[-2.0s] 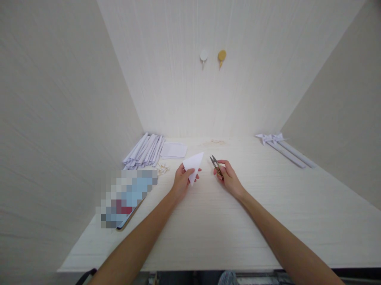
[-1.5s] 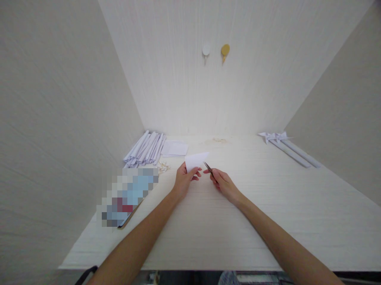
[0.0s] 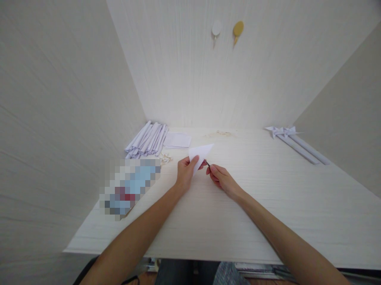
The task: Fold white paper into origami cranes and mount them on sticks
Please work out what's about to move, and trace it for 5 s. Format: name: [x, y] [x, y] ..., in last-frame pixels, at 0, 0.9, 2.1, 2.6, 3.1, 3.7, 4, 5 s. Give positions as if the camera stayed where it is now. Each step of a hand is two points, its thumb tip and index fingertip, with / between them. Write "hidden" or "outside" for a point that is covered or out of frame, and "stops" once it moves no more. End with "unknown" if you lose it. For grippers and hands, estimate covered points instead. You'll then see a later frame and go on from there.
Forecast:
white paper sheet: [199, 154] [199, 153] [200, 155] [200, 156] [200, 156] [200, 156] [200, 157] [212, 162]
small metal thread snips: [211, 167] [211, 167] [211, 169] [211, 169] [211, 170] [211, 169] [211, 169] [234, 160]
left hand: [199, 155]/[203, 158] [200, 155]/[202, 159] [201, 156]/[202, 160] [201, 157]/[202, 160] [202, 157]/[202, 161] [202, 157]/[202, 161] [202, 157]/[203, 161] [210, 165]/[213, 168]
right hand: [209, 165]/[208, 174] [209, 165]/[208, 176] [210, 167]/[209, 178] [209, 168]/[209, 178] [209, 168]/[209, 178] [209, 169]/[209, 178] [209, 169]/[210, 178] [226, 156]/[225, 160]

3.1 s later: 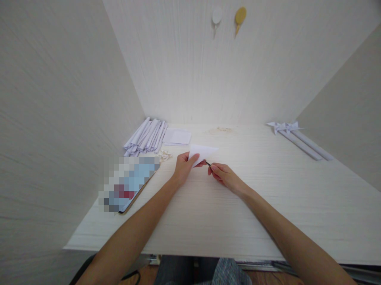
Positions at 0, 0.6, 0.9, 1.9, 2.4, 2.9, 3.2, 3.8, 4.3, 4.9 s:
white paper sheet: [200, 153] [200, 153] [200, 153] [212, 158] [210, 163] [208, 163] [208, 164] [206, 163] [210, 164] [208, 166]
small metal thread snips: [211, 166] [211, 165] [211, 166] [235, 156] [231, 156] stops
left hand: [201, 154]/[202, 157] [202, 153]/[202, 157] [202, 153]/[202, 157] [210, 161]/[213, 165] [209, 160]/[215, 170] [206, 156]/[214, 171] [205, 155]/[215, 172] [203, 154]/[211, 165] [210, 164]/[208, 161] [206, 157]/[204, 161]
right hand: [209, 165]/[209, 175] [209, 165]/[209, 175] [209, 166]/[210, 175] [227, 152]/[225, 157] [222, 156]/[224, 161] [221, 157]/[223, 160] [222, 156]/[224, 161] [222, 159]/[223, 159] [222, 165]/[223, 159] [220, 158]/[219, 159]

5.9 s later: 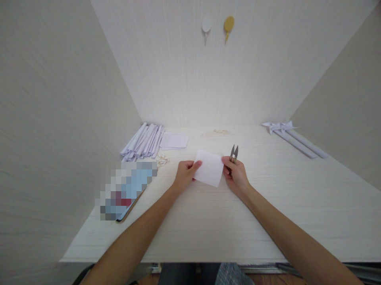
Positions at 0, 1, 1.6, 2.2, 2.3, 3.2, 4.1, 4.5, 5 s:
white paper sheet: [209, 169] [209, 169] [207, 166] [204, 145] [204, 144] [211, 147] [200, 140] stops
small metal thread snips: [233, 156] [233, 157] [232, 157] [225, 162] [226, 163] [230, 160] [218, 164] stops
left hand: [202, 160]/[195, 173] [205, 166]/[195, 176] [208, 167]/[206, 168] [205, 149]/[204, 148] [206, 149]/[204, 147] [217, 155]/[215, 159] [208, 148]/[208, 149] [207, 148]/[208, 153] [209, 149]/[209, 152]
right hand: [221, 157]/[223, 163] [222, 158]/[226, 165] [220, 156]/[224, 163] [227, 155]/[215, 162] [227, 157]/[217, 161] [229, 154]/[222, 159] [218, 161]/[213, 168] stops

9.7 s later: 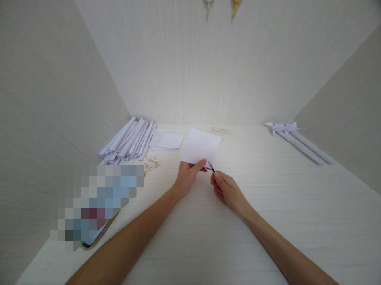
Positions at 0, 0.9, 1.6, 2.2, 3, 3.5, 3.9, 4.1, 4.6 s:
white paper sheet: [201, 148] [203, 149] [203, 150] [204, 151] [203, 153] [205, 155] stops

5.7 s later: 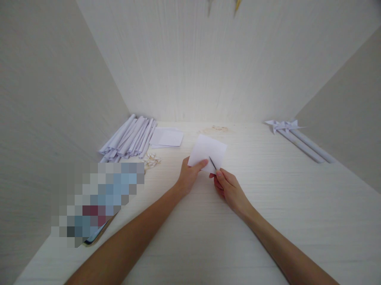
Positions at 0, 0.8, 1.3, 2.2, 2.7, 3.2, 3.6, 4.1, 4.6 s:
white paper sheet: [208, 154] [207, 154] [207, 154] [207, 154] [207, 154] [208, 154] [200, 146] [196, 144] [207, 149]
left hand: [209, 160]/[206, 159] [209, 161]/[206, 159] [209, 160]/[206, 159] [209, 161]/[206, 158] [208, 160]/[206, 159] [201, 154]/[200, 156] [192, 149]/[188, 155] [196, 152]/[191, 146] [208, 159]/[202, 165]

